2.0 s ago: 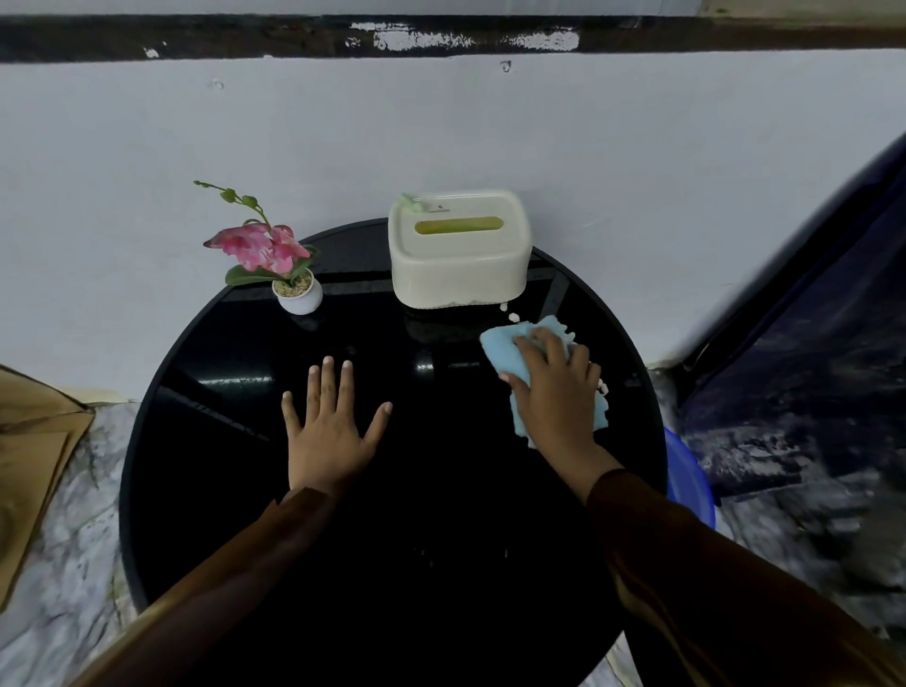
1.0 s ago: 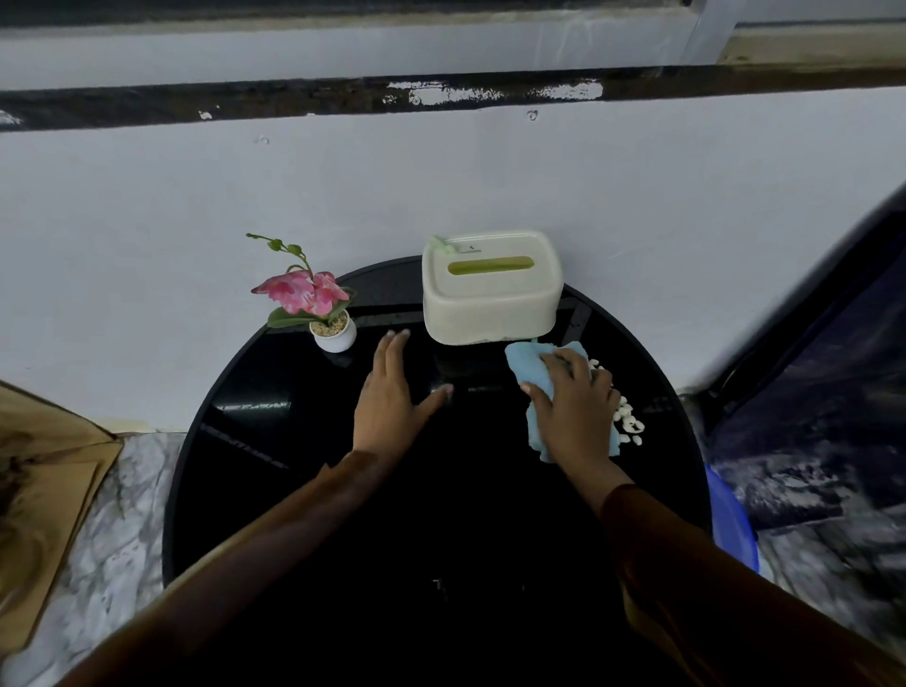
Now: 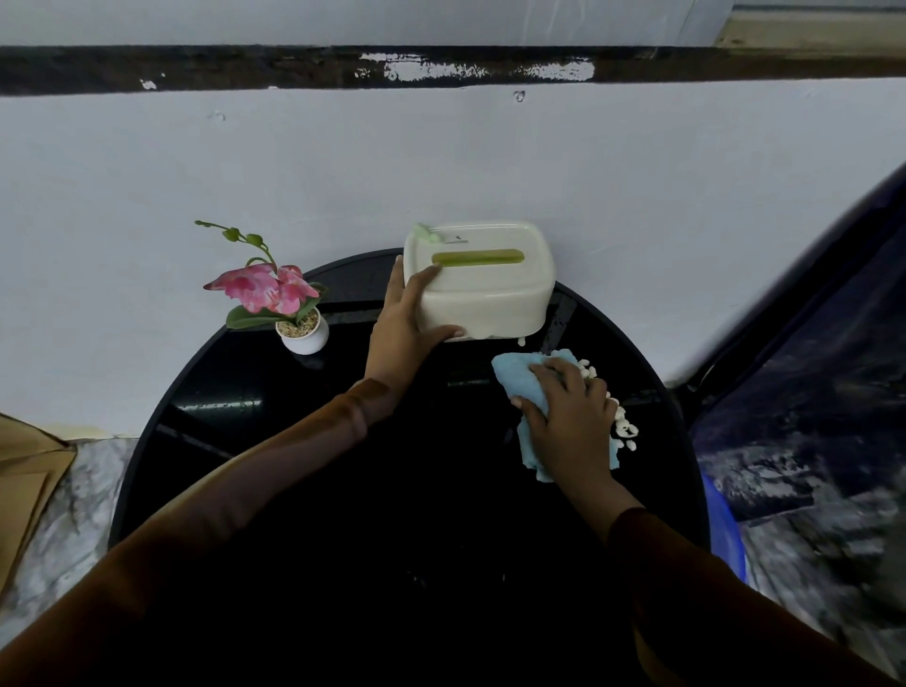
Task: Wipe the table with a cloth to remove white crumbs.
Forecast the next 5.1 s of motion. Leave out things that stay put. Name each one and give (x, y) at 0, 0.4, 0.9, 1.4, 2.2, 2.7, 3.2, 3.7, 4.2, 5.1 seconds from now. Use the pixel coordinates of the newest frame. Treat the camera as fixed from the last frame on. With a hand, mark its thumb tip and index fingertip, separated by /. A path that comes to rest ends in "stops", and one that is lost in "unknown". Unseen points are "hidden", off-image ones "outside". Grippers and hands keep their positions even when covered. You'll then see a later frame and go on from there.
light blue cloth: (555, 409) (554, 411) (558, 410) (560, 416) (425, 386) (455, 322) (413, 339) (430, 297) (534, 344) (511, 363)
cream tissue box: (480, 279) (484, 278) (442, 284) (386, 377) (237, 422) (252, 397) (241, 404) (239, 394) (253, 415) (265, 420)
white crumbs: (620, 415) (620, 415) (620, 415) (620, 415) (620, 415) (620, 415) (620, 415) (620, 415) (611, 402) (592, 405)
left hand: (461, 330)/(435, 266) (460, 327)/(443, 263) (430, 343)/(400, 276) (357, 451)/(334, 363) (217, 496)/(188, 417) (231, 467)/(203, 393) (217, 476)/(192, 400) (218, 465)/(190, 392) (238, 491)/(209, 413) (244, 495)/(214, 415)
right hand: (517, 392)/(533, 372) (516, 397)/(533, 375) (521, 391)/(536, 366) (518, 402)/(533, 371) (381, 396)/(377, 357) (417, 318)/(443, 288) (378, 340)/(398, 305) (390, 291)/(414, 262) (507, 323)/(532, 306) (485, 342)/(514, 322)

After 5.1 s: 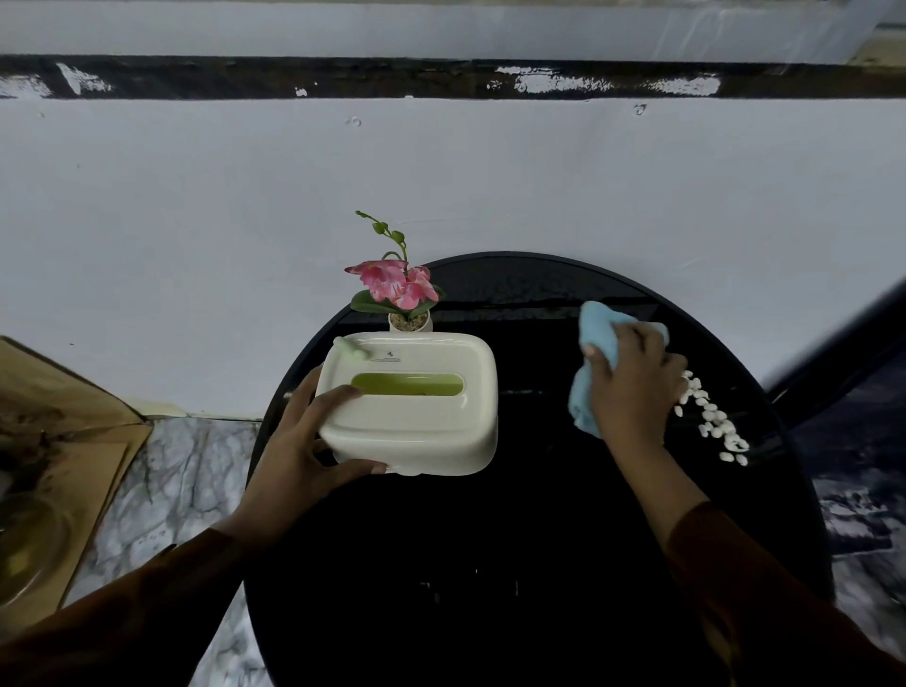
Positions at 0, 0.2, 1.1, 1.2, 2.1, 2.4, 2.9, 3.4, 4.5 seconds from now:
light blue cloth: (620, 368) (535, 372) (664, 381) (675, 392) (687, 407) (682, 407) (666, 406) (670, 415) (690, 416)
cream tissue box: (408, 402) (409, 400) (447, 398) (460, 399) (573, 304) (556, 291) stops
white crumbs: (712, 416) (712, 416) (731, 438) (740, 447) (756, 448) (756, 448) (756, 448) (753, 446) (758, 460)
left hand: (387, 470)/(366, 393) (385, 466)/(368, 388) (431, 472)/(411, 394) (444, 474)/(421, 394) (557, 357)/(531, 288) (549, 340)/(522, 278) (551, 361)/(474, 284) (538, 416)/(496, 372) (555, 434)/(515, 379)
right hand: (596, 346)/(624, 328) (486, 366)/(508, 328) (639, 361)/(678, 349) (654, 370)/(690, 361) (666, 378)/(691, 365) (661, 377)/(682, 363) (635, 378)/(658, 358) (650, 397)/(680, 377) (680, 392)/(706, 372)

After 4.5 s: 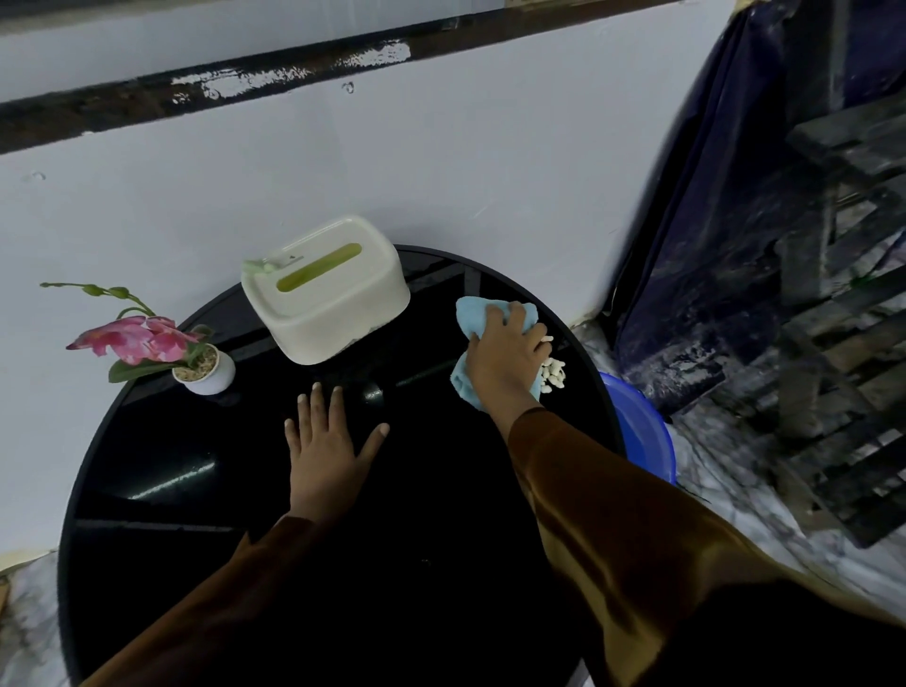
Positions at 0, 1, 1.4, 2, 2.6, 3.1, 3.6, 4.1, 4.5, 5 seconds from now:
light blue cloth: (497, 353) (515, 401) (495, 388) (530, 363) (507, 407) (543, 406) (525, 394) (563, 377) (546, 412) (588, 406)
white crumbs: (552, 370) (568, 365) (566, 376) (593, 389) (591, 384) (598, 381) (595, 388) (621, 421) (624, 435) hidden
left hand: (381, 419)/(332, 382) (419, 421)/(373, 380) (440, 409)/(399, 367) (444, 415)/(401, 368) (443, 416)/(401, 371) (436, 413)/(401, 368) (446, 417)/(415, 373) (449, 422)/(423, 373) stops
right hand: (480, 335)/(498, 310) (499, 419)/(505, 375) (458, 393)/(478, 356) (515, 347)/(528, 313) (465, 412)/(502, 372) (514, 394)/(537, 359) (495, 393)/(511, 358) (547, 363)/(561, 332) (513, 417)/(536, 381) (566, 399)/(579, 367)

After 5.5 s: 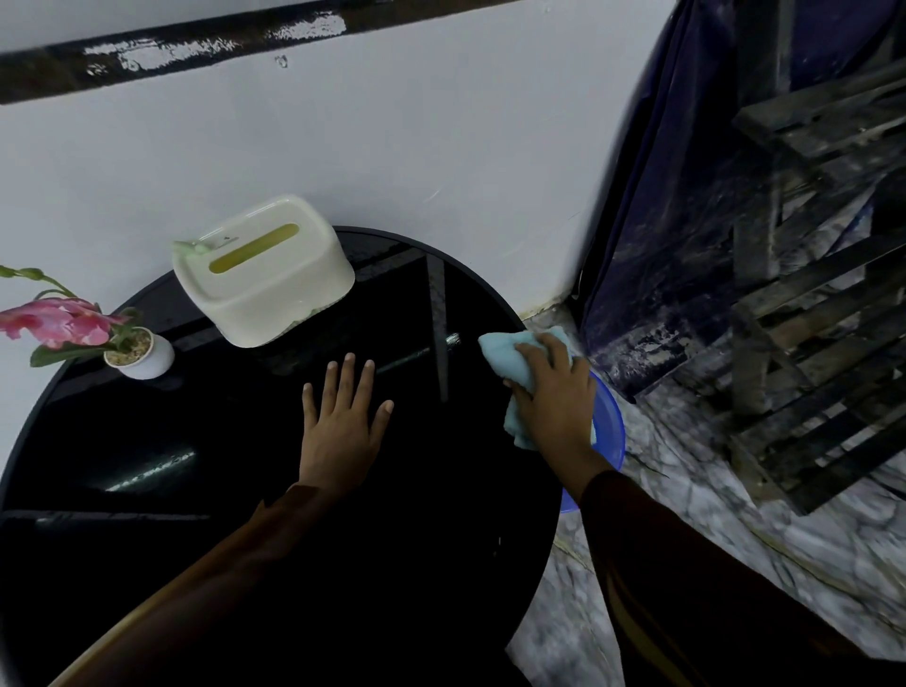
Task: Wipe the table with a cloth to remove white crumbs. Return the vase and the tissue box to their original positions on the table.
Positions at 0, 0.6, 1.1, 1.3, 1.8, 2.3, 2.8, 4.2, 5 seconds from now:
light blue cloth: (539, 385) (517, 389) stops
small white vase with pink orchid: (136, 350) (136, 350) (136, 350) (136, 350) (136, 350) (136, 350) (136, 350) (152, 444) (152, 474)
left hand: (393, 398)/(363, 357) (387, 425)/(357, 377) (385, 424)/(357, 378) (384, 425)/(357, 376) (328, 425)/(300, 377) (156, 452)/(104, 419) (79, 453)/(53, 413) (104, 524)/(92, 482) (119, 542)/(98, 501)
right hand: (513, 382)/(522, 351) (478, 385)/(491, 352) (472, 378)/(492, 348) (471, 379)/(491, 350) (414, 384)/(427, 354) (206, 435)/(216, 387) (132, 400)/(164, 346) (140, 467)/(176, 436) (141, 489)/(179, 451)

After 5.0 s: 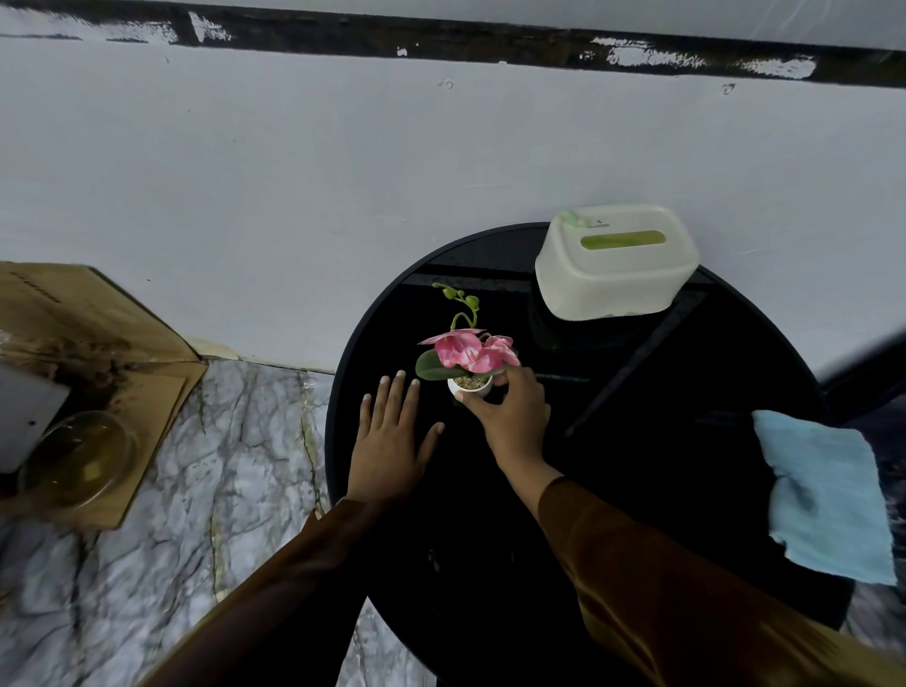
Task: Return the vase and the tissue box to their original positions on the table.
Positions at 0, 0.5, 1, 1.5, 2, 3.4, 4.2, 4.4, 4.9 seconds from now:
cream tissue box: (616, 261) (616, 261) (616, 261) (616, 261) (621, 260) (631, 334) (630, 374) stops
left hand: (440, 420)/(411, 378) (441, 420)/(412, 379) (477, 461)/(458, 443) (611, 397)/(580, 362) (627, 285)/(561, 245) (632, 370)/(565, 315) (634, 422)/(559, 359) (641, 431)/(560, 363) (622, 409)/(553, 363)
right hand: (458, 388)/(488, 374) (465, 402)/(503, 369) (575, 428)/(599, 393) (677, 382)/(703, 351) (676, 279)/(701, 257) (695, 334)/(693, 319) (695, 373)/(695, 355) stops

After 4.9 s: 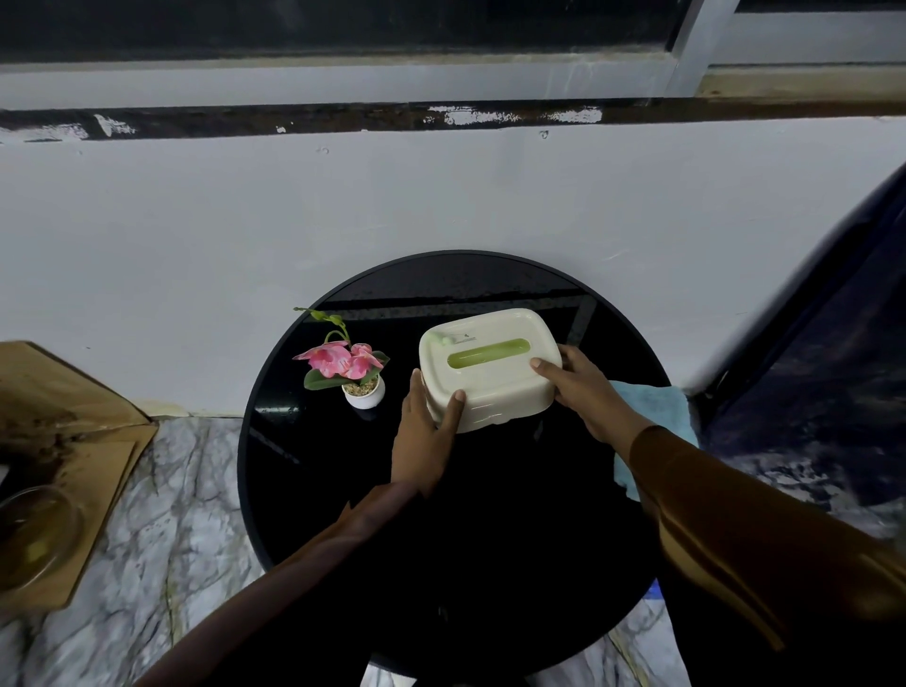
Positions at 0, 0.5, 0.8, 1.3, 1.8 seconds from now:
left hand: (465, 389)/(423, 364) (461, 385)/(440, 361) stops
right hand: (533, 358)/(543, 347) (534, 366)/(548, 358) (531, 370)/(547, 365) stops

